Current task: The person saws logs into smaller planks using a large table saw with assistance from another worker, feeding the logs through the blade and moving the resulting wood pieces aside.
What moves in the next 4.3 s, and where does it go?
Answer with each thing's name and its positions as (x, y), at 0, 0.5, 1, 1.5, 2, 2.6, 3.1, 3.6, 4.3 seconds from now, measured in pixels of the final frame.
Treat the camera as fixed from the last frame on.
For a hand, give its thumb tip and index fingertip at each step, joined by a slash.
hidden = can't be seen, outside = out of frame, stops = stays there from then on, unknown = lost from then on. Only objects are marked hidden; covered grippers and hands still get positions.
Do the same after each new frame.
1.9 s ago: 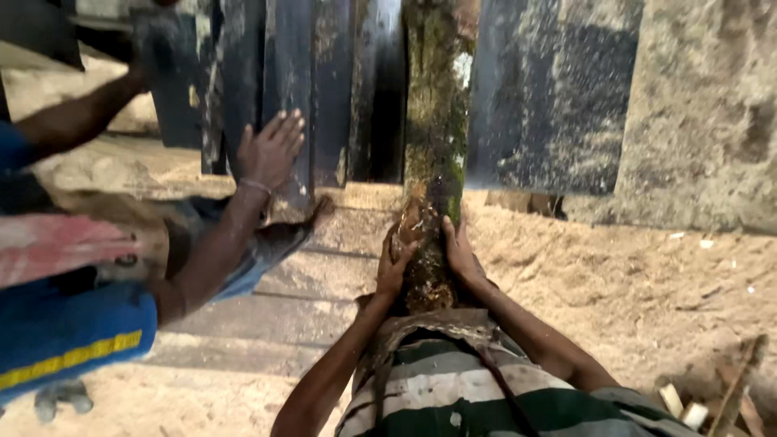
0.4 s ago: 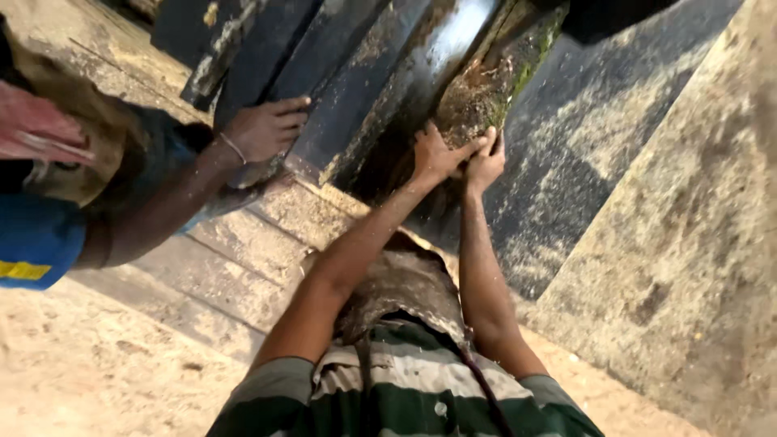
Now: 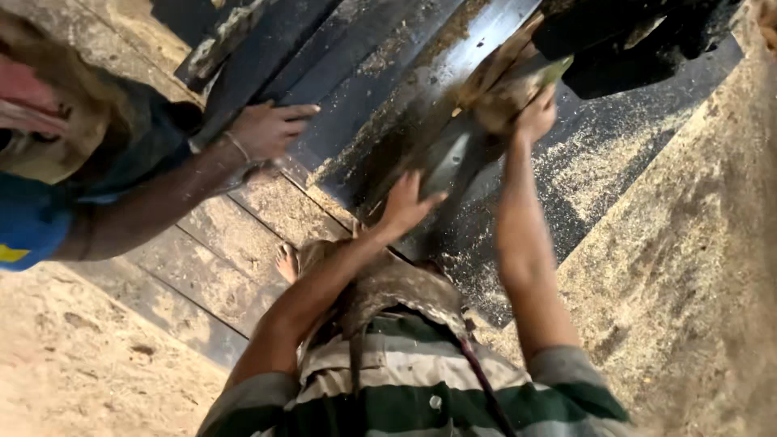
mossy log with pale patches: (516, 83) (590, 115) (590, 115) (437, 235) (318, 253) (391, 149) (434, 133) (437, 137) (463, 110)
left hand: (446, 198)/(416, 167) (385, 254)/(380, 244) (377, 294)/(374, 275) (342, 268)/(343, 267) (254, 277)/(284, 286) (318, 282)/(311, 213) (389, 193)/(385, 129) (354, 173)/(358, 158) (412, 93)/(417, 84)
right hand: (552, 85)/(545, 88) (563, 166)/(563, 172) (551, 189)/(560, 188) (408, 208)/(478, 210) (280, 265)/(341, 268) (330, 208)/(382, 212) (388, 133)/(429, 157) (393, 197)/(395, 192) (461, 181)/(459, 167)

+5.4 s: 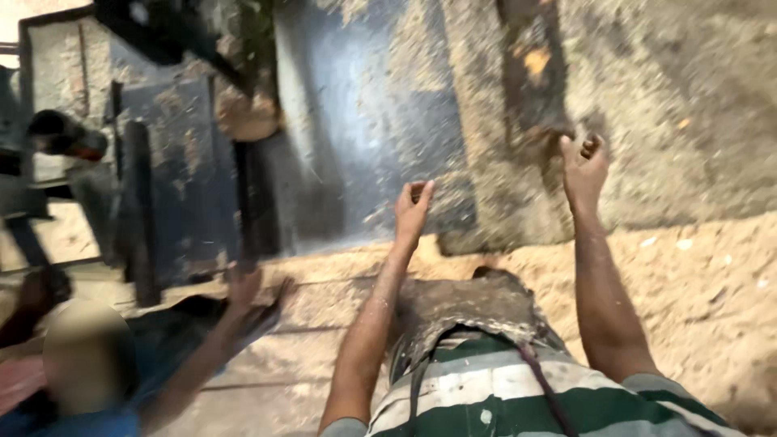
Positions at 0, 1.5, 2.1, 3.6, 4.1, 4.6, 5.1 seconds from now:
dark knotty log with green moss: (537, 73) (451, 159) (358, 195) (288, 207) (286, 177) (279, 131) (287, 118)
left hand: (431, 182)/(426, 184) (459, 293)/(406, 275) (387, 318)/(394, 309) (302, 343)/(310, 325) (298, 302)/(308, 294) (282, 231)/(281, 219) (284, 172)/(283, 176)
right hand: (563, 136)/(588, 132) (451, 278)/(445, 277) (390, 299)/(402, 268) (285, 320)/(324, 289) (283, 280)/(317, 255) (267, 205)/(304, 189) (258, 143)/(287, 132)

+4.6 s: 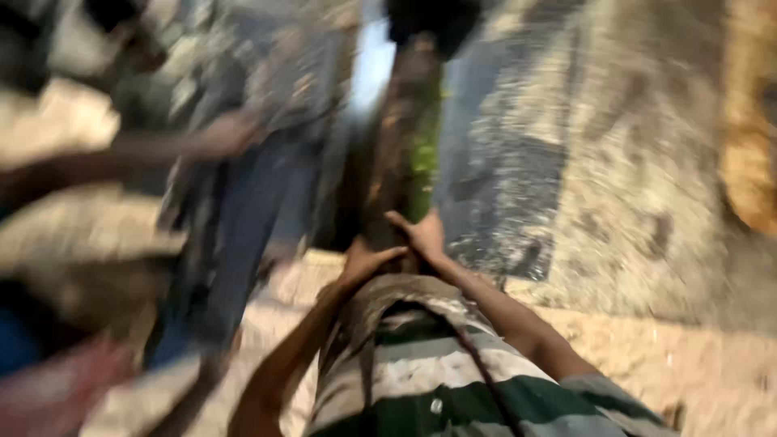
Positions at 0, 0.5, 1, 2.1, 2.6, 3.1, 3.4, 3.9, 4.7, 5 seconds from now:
dark knotty log with green moss: (410, 140) (407, 123) (406, 124) (436, 31) (436, 31) (441, 179) (427, 222) (393, 250) (394, 203) (404, 143)
left hand: (400, 252)/(387, 233) (400, 183)/(386, 181) (409, 190)/(363, 193) (359, 285)/(348, 280) (411, 282)/(398, 270) (451, 300)/(422, 270) (399, 341)/(390, 320) (362, 356)/(371, 344) (400, 336)/(356, 285) (408, 257)/(360, 217)
right hand: (386, 217)/(414, 206) (394, 149)/(410, 140) (412, 171)/(426, 169) (484, 120)/(494, 117) (519, 183)/(521, 181) (453, 254)/(468, 250) (404, 330)/(440, 313) (389, 359)/(409, 332) (396, 295)/(410, 273) (406, 218)/(420, 203)

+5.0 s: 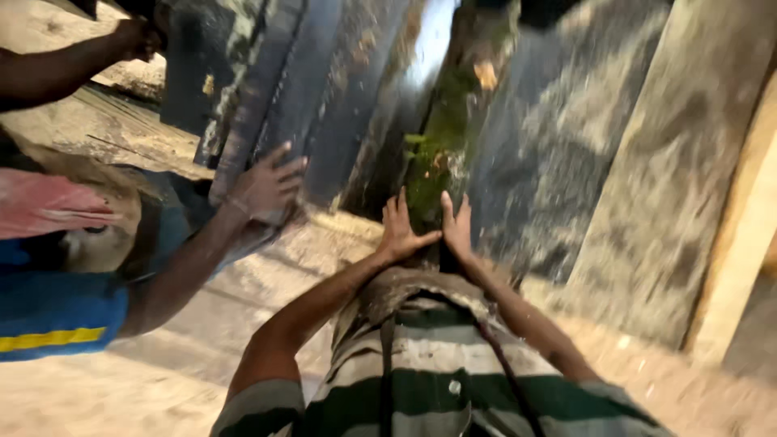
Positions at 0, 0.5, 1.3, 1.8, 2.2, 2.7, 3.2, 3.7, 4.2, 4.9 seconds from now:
dark knotty log with green moss: (459, 127) (469, 102) (473, 69) (505, 39) stops
left hand: (438, 239)/(400, 189) (466, 163)/(419, 123) (478, 119)/(419, 118) (429, 238)/(415, 226) (444, 275)/(437, 263) (408, 316)/(403, 299) (382, 324)/(378, 306) (390, 310)/(387, 294) (394, 310)/(391, 293) (394, 315)/(390, 299)
right hand: (446, 200)/(461, 190) (480, 124)/(480, 122) (491, 86)/(503, 80) (542, 92)/(561, 91) (536, 159)/(549, 155) (530, 175)/(546, 167) (527, 222)/(538, 217) (532, 222)/(541, 218) (522, 235)/(526, 231) (580, 200)/(618, 193)

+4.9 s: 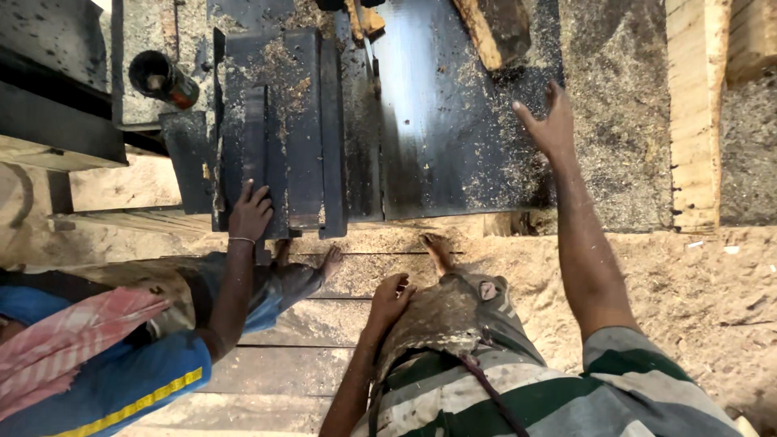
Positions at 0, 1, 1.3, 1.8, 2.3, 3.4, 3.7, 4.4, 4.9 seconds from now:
dark knotty log with green moss: (494, 30) (397, 209) (352, 199) (347, 132) (356, 107) (358, 67) hidden hidden hidden
long dark guide strip: (331, 136) (331, 136) (331, 136) (331, 136) (331, 136) (332, 129) (332, 127) (346, 250) (342, 155)
left hand: (412, 287)/(405, 275) (386, 335)/(378, 314) (363, 319)/(356, 302) (377, 253)/(326, 212) (381, 173)/(322, 131) (340, 102)/(330, 77) (330, 206)/(317, 210) (329, 317)/(355, 318) (324, 235)/(353, 223)
right hand: (514, 107)/(554, 83) (370, 277)/(420, 235) (338, 262)/(380, 217) (339, 222)/(392, 185) (336, 143)/(388, 109) (433, 186)/(453, 170) (410, 204)/(422, 184) (348, 274)/(363, 258) (342, 148)/(355, 138)

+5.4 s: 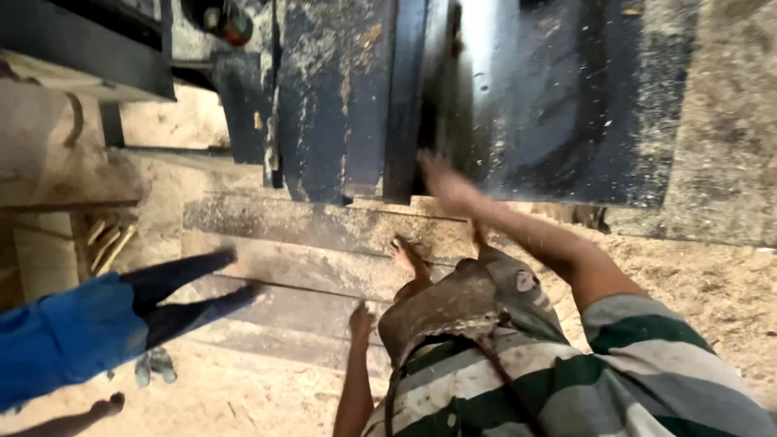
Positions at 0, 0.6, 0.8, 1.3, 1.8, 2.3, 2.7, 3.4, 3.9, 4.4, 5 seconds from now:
dark knotty log with green moss: hidden (546, 95) (532, 107) (493, 187) (461, 189) (464, 156) (466, 97) (465, 82) (463, 56) (469, 34) (472, 40)
left hand: (364, 287)/(376, 299) (409, 261)/(402, 265) (423, 241)/(420, 239) (462, 287)/(444, 267) (449, 285)/(432, 261) (451, 242)/(430, 219) (456, 184)/(436, 163) (463, 161)/(431, 126) (439, 155)/(442, 123) (449, 82)/(441, 49) (444, 225)/(439, 218)
right hand: (422, 202)/(424, 153) (514, 178)/(581, 152) (505, 187)/(554, 166) (484, 263)/(494, 246) (475, 254)/(480, 239) (473, 211)/(479, 200) (474, 157)/(494, 147) (476, 118)/(500, 106) (470, 111)/(494, 92) (478, 35)/(505, 19) (489, 32)/(509, 22)

